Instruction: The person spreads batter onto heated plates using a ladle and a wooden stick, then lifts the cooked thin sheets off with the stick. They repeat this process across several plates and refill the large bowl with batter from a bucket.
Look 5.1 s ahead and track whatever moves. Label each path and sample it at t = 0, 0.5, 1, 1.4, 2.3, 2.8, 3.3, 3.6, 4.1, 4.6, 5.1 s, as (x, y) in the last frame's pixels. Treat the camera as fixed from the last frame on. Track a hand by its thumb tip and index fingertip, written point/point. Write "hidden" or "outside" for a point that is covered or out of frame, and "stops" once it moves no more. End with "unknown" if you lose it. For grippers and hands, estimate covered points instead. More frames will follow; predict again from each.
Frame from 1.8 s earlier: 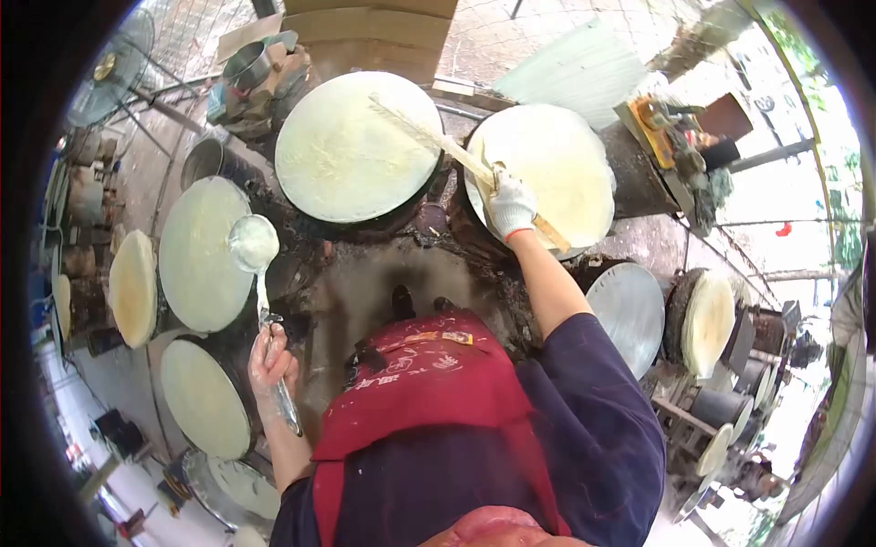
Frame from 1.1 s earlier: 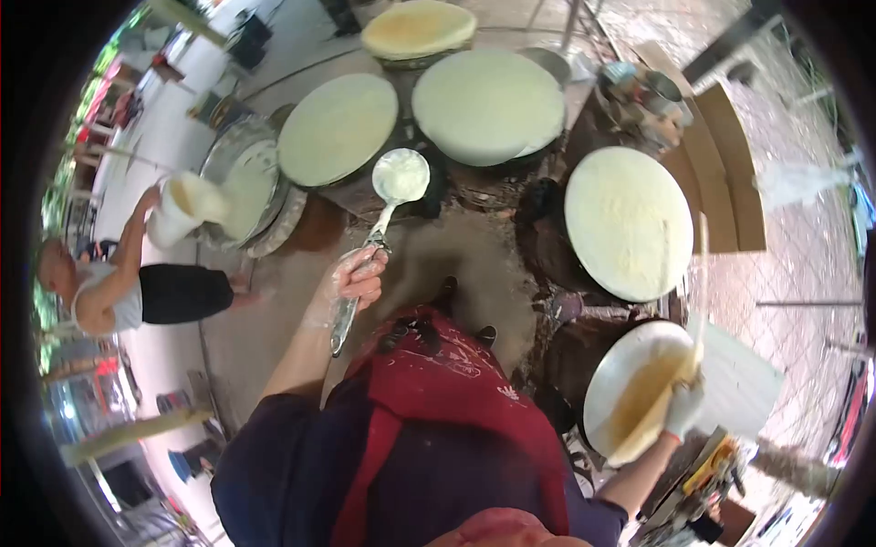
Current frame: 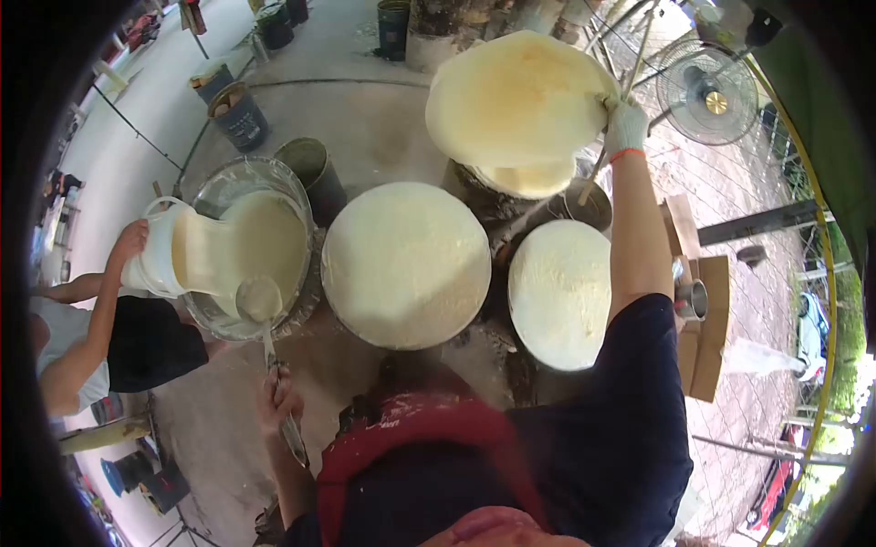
metal ladle: (268, 342) (266, 319) (260, 281) (246, 296) (208, 307) (255, 289) (238, 320) (225, 359) (100, 326) (265, 388) outside
long wooden stick: (627, 93) (577, 168) (535, 250) (500, 265) (408, 341) (314, 344) (282, 371) (253, 398) (272, 426) (398, 473) outside
thin round cooked sheet: (520, 103) (512, 142) (523, 160) stops
left hand: (267, 371)/(281, 372) (262, 355)/(279, 351) (243, 314)/(256, 318) (224, 322)/(234, 332) (200, 327)/(203, 338) (239, 300)/(236, 299) (232, 326)/(229, 337) (216, 364)/(218, 374) (103, 340)/(113, 357) (245, 406)/(254, 418) outside
right hand: (605, 101)/(605, 98) (565, 164)/(569, 166) (517, 266)/(520, 258) (479, 323)/(495, 308) (364, 359)/(389, 359) (302, 403)/(321, 392) (285, 428)/(297, 417) (261, 456)/(266, 445) (278, 482)/(286, 468) (365, 512)/(382, 505) outside

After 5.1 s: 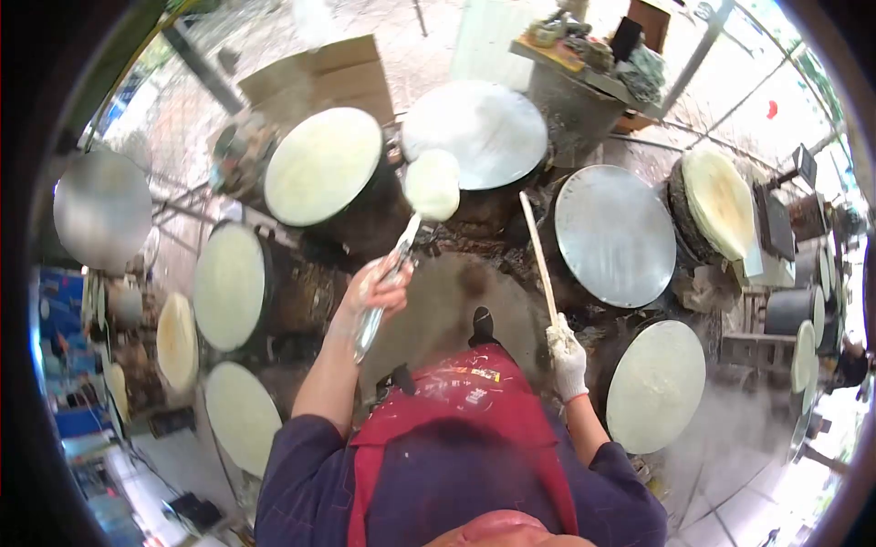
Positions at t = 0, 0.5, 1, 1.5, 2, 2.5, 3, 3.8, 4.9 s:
metal ladle: (412, 228) (492, 111) (411, 67) (375, 76) (361, 113) (359, 126) (357, 141) (414, 172) (342, 145)
long wooden stick: (542, 271) (526, 145) (515, 130) (496, 115) (479, 121) (489, 117) (486, 102) (490, 153) (483, 162)
left hand: (388, 254)/(407, 272) (496, 120)/(492, 130) (404, 97)/(406, 98) (378, 101)/(382, 105) (369, 137)/(369, 143) (371, 150)/(374, 157) (365, 163)/(364, 171) (398, 203)/(390, 204) (345, 176)/(344, 181)
right hand: (552, 333)/(556, 319) (523, 174)/(532, 175) (510, 159)/(513, 157) (503, 148)/(503, 148) (503, 140)/(499, 140) (519, 128)/(514, 127) (519, 124)/(513, 124) (526, 160)/(521, 158) (475, 188)/(478, 198)

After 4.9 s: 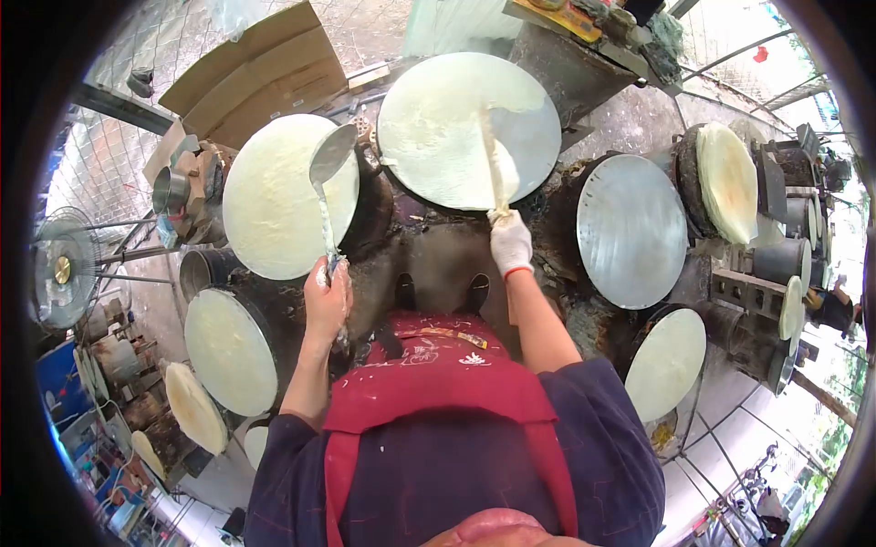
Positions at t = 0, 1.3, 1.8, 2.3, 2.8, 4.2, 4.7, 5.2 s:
metal ladle: (326, 216) (405, 202) (439, 162) (478, 116) (440, 147) (657, 181) (619, 171) (604, 204)
long wooden stick: (495, 175) (552, 144) (546, 166) (537, 204) (476, 190) (665, 243) (665, 247) (682, 239)
left hand: (345, 261)/(347, 268) (426, 253)/(427, 263) (454, 204)/(453, 216) (476, 134)/(473, 141) (429, 149)/(437, 156) (638, 211)/(634, 215) (605, 209)/(601, 216) (599, 246)/(596, 258)
right hand: (492, 212)/(494, 219) (552, 175)/(558, 156) (565, 209)/(557, 202) (532, 237)/(532, 226) (482, 229)/(480, 219) (648, 284)/(648, 278) (667, 290)/(666, 280) (678, 277)/(676, 267)

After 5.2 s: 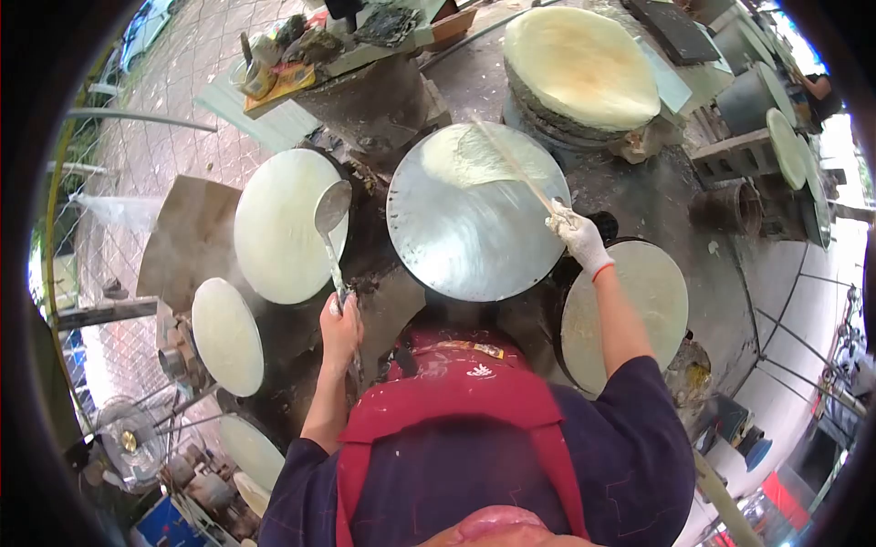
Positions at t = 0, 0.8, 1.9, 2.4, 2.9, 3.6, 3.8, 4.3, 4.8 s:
metal ladle: (331, 256) (376, 210) (282, 311) (300, 333) (342, 346) (345, 338) (335, 354) (345, 340) (347, 330)
long wooden stick: (527, 182) (524, 184) (447, 293) (502, 291) (500, 296) (550, 204) (556, 174) (526, 262) (548, 257)
left hand: (351, 294)/(355, 306) (378, 252)/(369, 258) (296, 356)/(297, 362) (320, 374)/(325, 378) (364, 386)/(368, 392) (370, 381)/(373, 387) (361, 395)/(364, 401) (365, 380)/(367, 387) (369, 370)/(372, 380)
right hand: (546, 230)/(541, 217) (552, 229)/(544, 215) (436, 298)/(433, 305) (484, 313)/(487, 320) (514, 328)/(519, 332) (560, 248)/(573, 238) (566, 186)/(571, 180) (539, 315)/(534, 309) (553, 309)/(545, 299)

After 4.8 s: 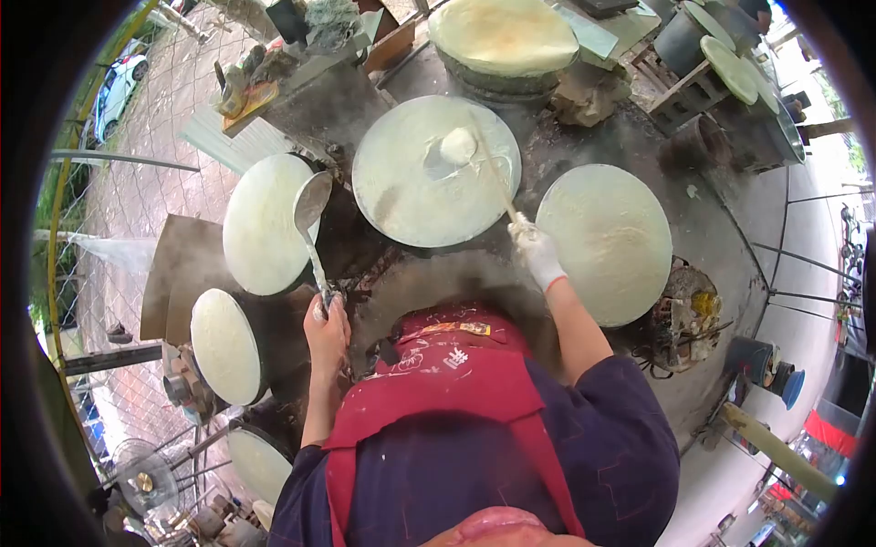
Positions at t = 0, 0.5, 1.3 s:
metal ladle: (312, 254) (349, 224) (378, 204)
long wooden stick: (498, 181) (478, 204) (486, 232)
left hand: (336, 295)/(340, 306) (369, 249)/(370, 261) (394, 216)/(392, 220)
right hand: (517, 228)/(508, 223) (516, 244)/(512, 233) (494, 276)/(494, 263)

